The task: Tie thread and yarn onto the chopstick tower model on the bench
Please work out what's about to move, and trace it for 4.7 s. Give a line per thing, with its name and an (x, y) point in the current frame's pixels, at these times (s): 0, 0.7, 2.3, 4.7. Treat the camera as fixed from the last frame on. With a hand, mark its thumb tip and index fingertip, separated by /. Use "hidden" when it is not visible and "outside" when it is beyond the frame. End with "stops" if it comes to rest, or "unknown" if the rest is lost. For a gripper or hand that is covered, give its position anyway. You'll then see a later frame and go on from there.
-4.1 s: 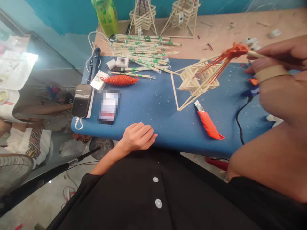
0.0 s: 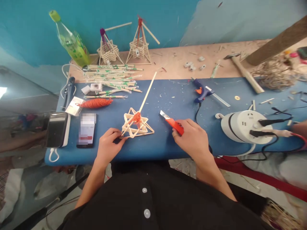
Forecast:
chopstick tower with orange yarn top: (136, 124) (137, 123) (136, 133) (136, 133)
orange utility knife: (173, 123) (170, 92) stops
left hand: (125, 135)/(123, 138) (125, 135)/(122, 139) (157, 189)/(155, 180) (146, 143)/(121, 122)
right hand: (175, 128)/(174, 122) (191, 67)/(184, 68) (183, 184)/(177, 184) (197, 100)/(182, 116)

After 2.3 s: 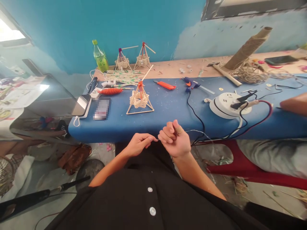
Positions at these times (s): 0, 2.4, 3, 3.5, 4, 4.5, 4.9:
thin white thread: (197, 132) hidden (159, 90) (172, 92) (176, 96) (177, 92) (175, 91)
left hand: (155, 137)/(155, 145) (147, 112)/(130, 93) (151, 108)/(134, 89) (144, 106)/(138, 91) (144, 107)/(138, 92) (148, 106)/(138, 91) (145, 106)/(137, 92)
right hand: (171, 120)/(171, 134) (170, 58)/(165, 69) (163, 101)/(158, 103) (161, 102)/(158, 102) (154, 106)/(151, 110) (151, 107)/(152, 111) (151, 107)/(153, 111)

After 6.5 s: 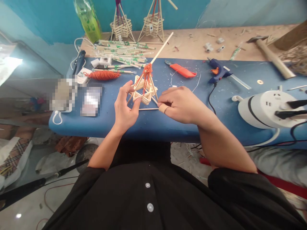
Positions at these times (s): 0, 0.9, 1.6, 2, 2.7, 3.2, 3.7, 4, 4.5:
thin white thread: (197, 83) (174, 73) (199, 56) (202, 56) (206, 57) (195, 58) (194, 55) (179, 57) (150, 88)
left hand: (139, 98)/(135, 90) (138, 98)/(125, 78) (138, 99)/(127, 79) (137, 100)/(126, 81) (151, 101)/(126, 73) (149, 102)/(127, 72) (150, 103)/(128, 73) (148, 103)/(127, 74) (148, 105)/(126, 76)
right hand: (161, 104)/(167, 110) (175, 87)/(171, 91) (157, 82)/(156, 87) (161, 78)/(157, 81) (159, 74)/(162, 83) (152, 84)/(152, 85) (152, 86)/(153, 85) (149, 85)/(150, 89) (150, 87)/(149, 91)

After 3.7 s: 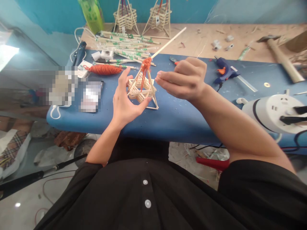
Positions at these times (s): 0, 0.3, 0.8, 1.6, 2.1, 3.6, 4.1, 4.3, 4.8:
thin white thread: (202, 51) (187, 53) (153, 85) (154, 92) (144, 97) (94, 152) (121, 153) (120, 148) (89, 132)
left hand: (152, 101)/(131, 68) (151, 101)/(130, 69) (150, 103)/(129, 71) (152, 104)/(128, 72) (150, 100)/(128, 72) (146, 94)/(130, 72) (146, 111)/(140, 95) (140, 117)/(146, 108) (116, 110)/(137, 108)
right hand: (155, 83)/(156, 82) (153, 82)/(153, 86) (153, 85)/(152, 89) (153, 96)/(151, 89) (147, 98)/(143, 100) outside (41, 216)/(22, 222) outside (164, 91)/(163, 82)

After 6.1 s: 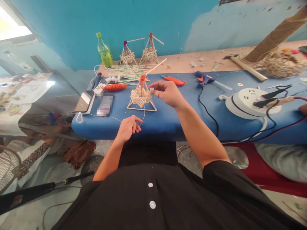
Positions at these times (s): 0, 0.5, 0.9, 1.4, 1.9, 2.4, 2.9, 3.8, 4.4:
thin white thread: (144, 115) (141, 116) (141, 117) (140, 118) (140, 118) (143, 117) (140, 118) (138, 133) (162, 124)
left hand: (138, 112)/(141, 122) (143, 125)/(142, 128) (143, 127)/(142, 130) (141, 128)/(140, 131) (140, 126)/(139, 128) (138, 122)/(138, 124) (136, 124)/(136, 128) (149, 133)/(147, 136) (145, 111)/(133, 99)
right hand: (150, 92)/(148, 89) (150, 94)/(147, 90) (147, 101)/(146, 89) (150, 96)/(146, 89) (151, 95)/(149, 92) (151, 97)/(153, 93) (154, 101)/(152, 91) (140, 124)/(130, 129) (160, 94)/(157, 98)

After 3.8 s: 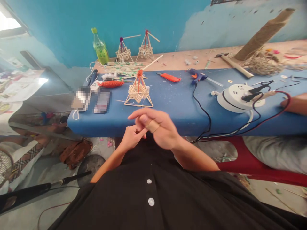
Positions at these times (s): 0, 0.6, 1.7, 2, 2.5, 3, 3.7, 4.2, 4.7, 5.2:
thin white thread: (137, 128) (159, 119) (150, 126) (150, 127) (149, 128) (147, 128) (144, 127) (144, 128) (150, 127) (121, 98)
left hand: (146, 129)/(145, 131) (143, 106)/(130, 95) (141, 98)/(131, 87) (141, 99)/(132, 89) (141, 99)/(134, 90) (142, 98)/(134, 90) (140, 99)/(133, 88) (140, 102)/(139, 100) (137, 99)/(137, 100) (107, 97)/(104, 102)
right hand: (139, 116)/(129, 122) (157, 90)/(154, 94) (152, 94)/(152, 98) (151, 96)/(149, 99) (153, 95)/(145, 97) (145, 99)/(143, 98) (144, 98)/(141, 96) (145, 99)/(142, 97) (143, 98)/(140, 101) (144, 101)/(141, 101)

